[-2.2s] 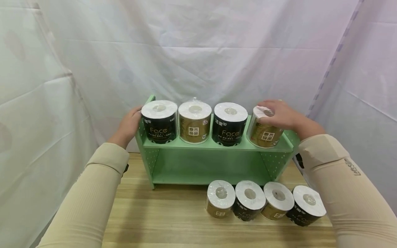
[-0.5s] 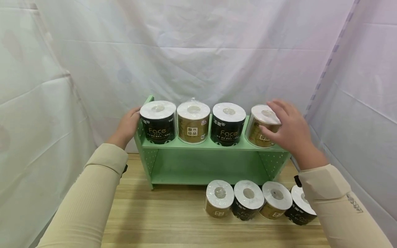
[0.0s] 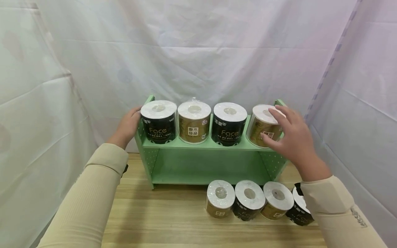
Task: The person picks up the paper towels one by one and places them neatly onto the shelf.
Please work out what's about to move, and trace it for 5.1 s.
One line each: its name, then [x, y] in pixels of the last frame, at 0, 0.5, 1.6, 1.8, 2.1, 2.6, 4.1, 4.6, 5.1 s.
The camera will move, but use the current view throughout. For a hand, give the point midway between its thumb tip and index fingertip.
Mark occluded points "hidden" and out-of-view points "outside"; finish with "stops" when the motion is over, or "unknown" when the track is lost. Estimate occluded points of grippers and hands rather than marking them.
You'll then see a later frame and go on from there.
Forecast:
right hand: [268, 122] [266, 134] [254, 161] [252, 165] [250, 170] [244, 177] [223, 189] [220, 190] [217, 192]

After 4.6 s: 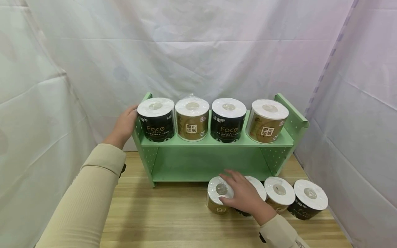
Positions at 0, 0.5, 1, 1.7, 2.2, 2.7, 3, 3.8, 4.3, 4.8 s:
gold-wrapped paper roll: [220, 196] [220, 196] [220, 196] [219, 195] [219, 196] [218, 195] [218, 196] [217, 195] [212, 196] [206, 195]
right hand: [220, 188] [217, 189] [214, 192] [214, 193] [212, 193] [212, 193] [211, 192] [211, 193] [207, 192] [201, 192]

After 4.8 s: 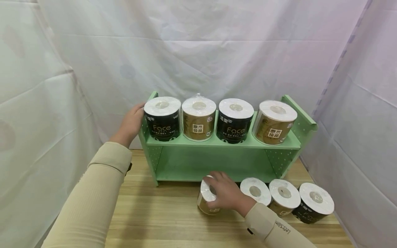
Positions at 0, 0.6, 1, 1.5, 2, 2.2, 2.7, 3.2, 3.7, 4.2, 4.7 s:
gold-wrapped paper roll: [211, 196] [205, 193] [202, 189] [199, 182] [195, 178] [194, 176] [190, 172] [186, 169] [183, 166] [180, 164] [176, 163]
right hand: [205, 192] [201, 189] [199, 185] [195, 179] [192, 175] [191, 173] [187, 169] [183, 166] [180, 163] [176, 160] [171, 157]

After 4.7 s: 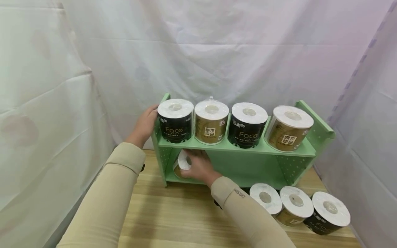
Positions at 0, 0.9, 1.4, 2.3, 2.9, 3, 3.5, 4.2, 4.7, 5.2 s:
gold-wrapped paper roll: [186, 165] [183, 162] [180, 162] [177, 161] [176, 161] [176, 162] stops
right hand: [181, 159] [175, 158] [171, 159] [168, 159] [167, 158] stops

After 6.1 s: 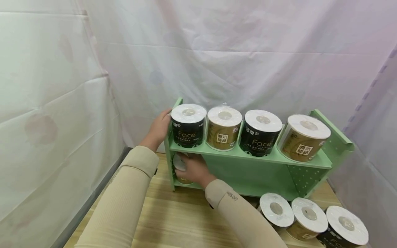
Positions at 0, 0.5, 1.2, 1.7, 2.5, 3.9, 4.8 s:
right hand: [174, 161] [177, 167] [180, 174] [187, 179] [205, 185] [251, 191] [274, 202]

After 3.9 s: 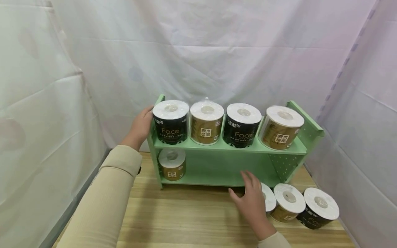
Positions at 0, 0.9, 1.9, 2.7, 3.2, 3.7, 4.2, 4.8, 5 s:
right hand: [236, 181] [257, 190] [263, 202] [266, 206] [266, 205] [263, 203] stops

